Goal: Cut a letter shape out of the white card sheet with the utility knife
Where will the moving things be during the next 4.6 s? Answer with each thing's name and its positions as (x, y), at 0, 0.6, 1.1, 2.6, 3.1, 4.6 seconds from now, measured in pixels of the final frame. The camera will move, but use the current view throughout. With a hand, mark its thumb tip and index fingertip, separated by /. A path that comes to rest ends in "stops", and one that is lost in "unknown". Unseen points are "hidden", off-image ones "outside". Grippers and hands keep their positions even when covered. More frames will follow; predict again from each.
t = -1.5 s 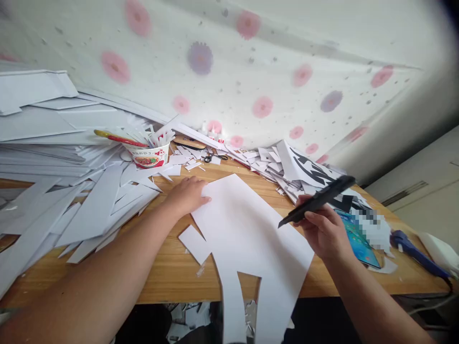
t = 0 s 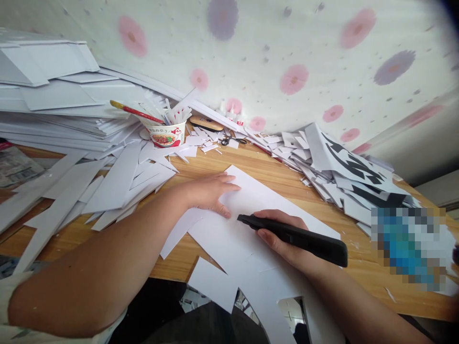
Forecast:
black utility knife: (294, 236) (288, 259) (298, 262) (294, 244) (305, 256) (365, 329)
right hand: (260, 231)/(254, 217) (256, 238)/(250, 225) (261, 243)/(253, 231) (262, 235)/(254, 226) (270, 245)/(263, 234) (307, 295)/(295, 280)

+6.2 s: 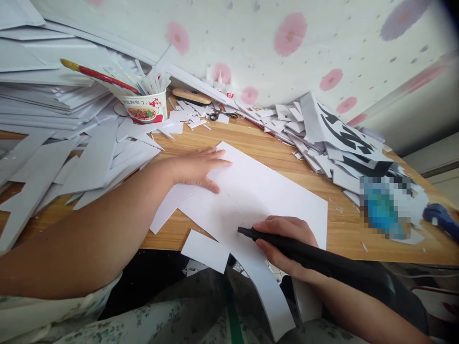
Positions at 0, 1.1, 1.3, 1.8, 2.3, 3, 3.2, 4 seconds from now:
white card sheet: (248, 218) (248, 218) (248, 218) (256, 218) (268, 239) (259, 214) (255, 210) (255, 210)
black utility knife: (323, 263) (356, 217) (393, 225) (428, 253) (413, 248) (316, 197) (271, 183) (272, 189)
left hand: (220, 193)/(230, 164) (220, 188)/(231, 168) (259, 272)/(249, 260) (277, 298)/(263, 265) (226, 275)/(219, 248) (224, 246)/(223, 203) (226, 252)/(232, 210) (223, 289)/(231, 211)
right hand: (260, 242)/(253, 235) (317, 203)/(313, 198) (344, 202)/(342, 198) (366, 223)/(355, 212) (355, 224)/(342, 216) (271, 191)/(266, 182) (238, 180)/(237, 176) (238, 183)/(236, 179)

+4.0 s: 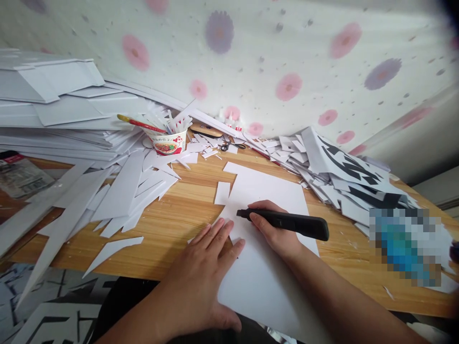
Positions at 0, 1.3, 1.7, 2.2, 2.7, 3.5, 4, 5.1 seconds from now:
white card sheet: (263, 239) (263, 239) (263, 239) (263, 239) (263, 239) (263, 239) (263, 239) (289, 264)
black utility knife: (283, 221) (276, 238) (279, 243) (286, 253) (289, 254) (339, 259) (369, 277) outside
left hand: (236, 335)/(243, 242) (237, 325)/(243, 242) unknown
right hand: (250, 214)/(248, 209) (249, 226)/(246, 221) (251, 230)/(247, 224) (256, 236)/(252, 231) (257, 239)/(253, 234) (297, 241)/(292, 234) (334, 256)/(323, 248) (398, 269)/(391, 258)

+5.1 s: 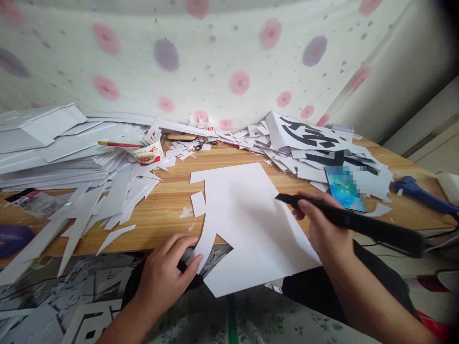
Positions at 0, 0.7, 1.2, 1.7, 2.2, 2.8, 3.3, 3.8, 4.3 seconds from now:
black utility knife: (344, 220) (342, 207) (266, 211) (258, 216) (258, 222) (260, 228) (269, 231) (274, 233) (282, 239)
left hand: (196, 251)/(197, 242) (207, 251)/(226, 226) (214, 243)/(222, 230) (208, 237)/(220, 228) (209, 235)/(220, 229) (207, 232)/(219, 228) stops
right hand: (299, 201)/(299, 196) (308, 199)/(306, 196) (237, 216)/(235, 209) (232, 216)/(229, 211) (229, 220)/(225, 215) (234, 224)/(227, 220) (242, 229)/(234, 223) (247, 230)/(238, 224) (254, 233)/(243, 229)

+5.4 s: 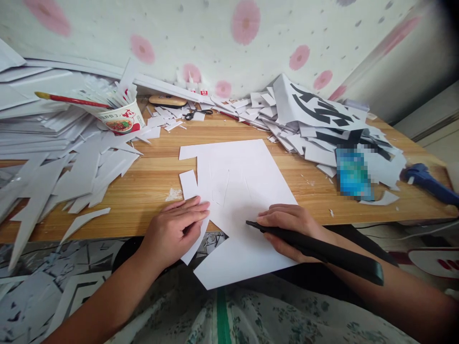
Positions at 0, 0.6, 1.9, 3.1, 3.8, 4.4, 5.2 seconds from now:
black utility knife: (313, 247) (327, 242) (257, 175) (254, 183) (259, 187) (267, 190) (282, 192)
left hand: (197, 219)/(210, 214) (198, 218)/(210, 214) (203, 208)/(211, 197) stops
right hand: (269, 234)/(258, 229) (276, 234)/(265, 225) (226, 184)/(222, 178) (223, 191)/(216, 185) (232, 194)/(222, 187) (240, 196)/(228, 191) (252, 199)/(241, 193)

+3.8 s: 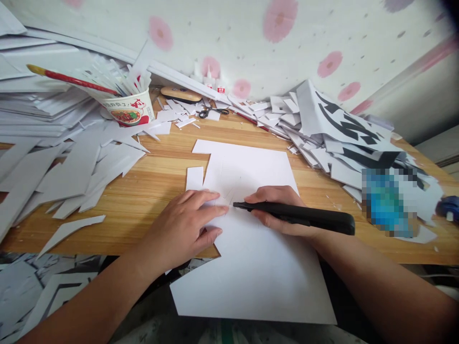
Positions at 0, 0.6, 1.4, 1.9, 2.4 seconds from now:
black utility knife: (294, 214) (305, 220) (325, 226) (329, 224) (368, 209)
left hand: (218, 226)/(228, 211) (217, 227)/(226, 211) (218, 228)/(226, 211) (217, 226)/(226, 211) (212, 226)/(215, 216)
right hand: (256, 215)/(245, 206) (265, 219)/(254, 213) (280, 224)/(269, 218) (284, 223)/(274, 217) (309, 206)/(302, 197)

